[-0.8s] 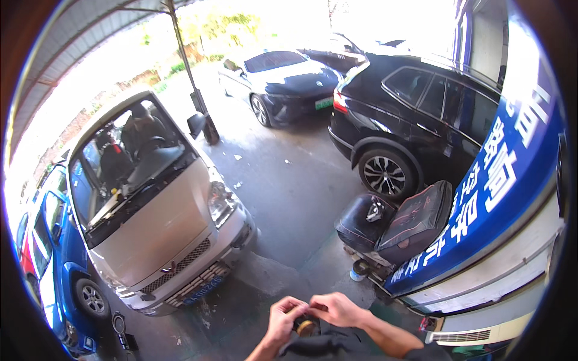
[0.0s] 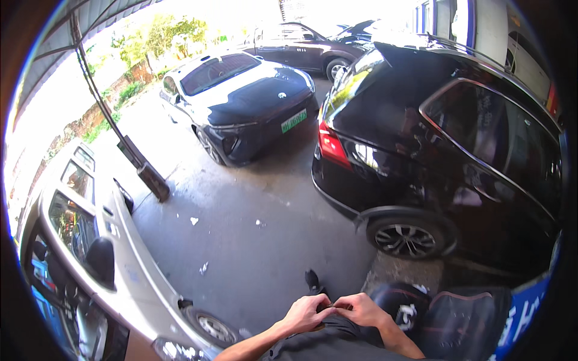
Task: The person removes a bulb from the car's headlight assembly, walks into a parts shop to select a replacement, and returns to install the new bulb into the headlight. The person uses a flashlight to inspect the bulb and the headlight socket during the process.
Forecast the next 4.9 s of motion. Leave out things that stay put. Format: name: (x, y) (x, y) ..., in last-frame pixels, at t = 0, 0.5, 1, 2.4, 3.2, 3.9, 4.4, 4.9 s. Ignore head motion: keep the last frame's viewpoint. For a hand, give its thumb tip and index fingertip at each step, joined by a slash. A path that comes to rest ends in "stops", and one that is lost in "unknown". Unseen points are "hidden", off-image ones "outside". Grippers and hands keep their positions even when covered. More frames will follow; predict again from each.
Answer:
black flashlight with orange rim: (287, 330) (258, 172) (284, 101) (363, 55) (387, 48) (398, 44) (399, 42) (389, 40)
small headlight bulb: hidden hidden hidden (357, 53) (381, 44) (383, 43) (378, 43) (375, 46)
left hand: (333, 310)/(326, 307) (264, 160)/(267, 163) (291, 98)/(291, 100) (356, 52)/(357, 53) (380, 43)/(381, 44) (382, 42)/(382, 43) (377, 42)/(377, 43) (374, 45)/(374, 46)
right hand: (334, 311)/(334, 308) (268, 153)/(268, 154) (297, 98)/(298, 100) (361, 55)/(363, 55) (386, 47)/(387, 48) (396, 44)/(397, 44) (398, 42)/(398, 42) (389, 41)/(388, 40)

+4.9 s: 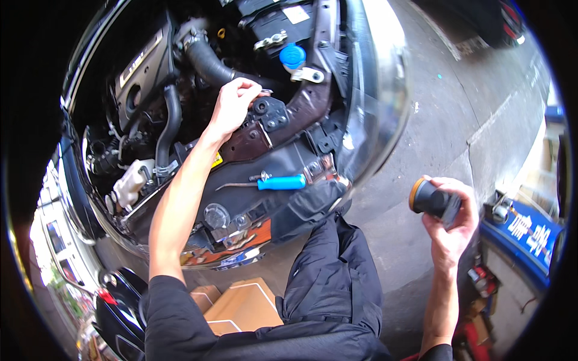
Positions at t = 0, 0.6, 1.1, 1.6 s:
black flashlight with orange rim: (433, 200) (319, 24) (315, 22) (303, 41)
left hand: (257, 88)/(259, 91) (287, 92)/(287, 98) (308, 90)/(314, 94) (304, 93)/(313, 98)
right hand: (425, 221)/(442, 190) (328, 43)/outside (333, 30)/(304, 10) (311, 44)/(289, 24)

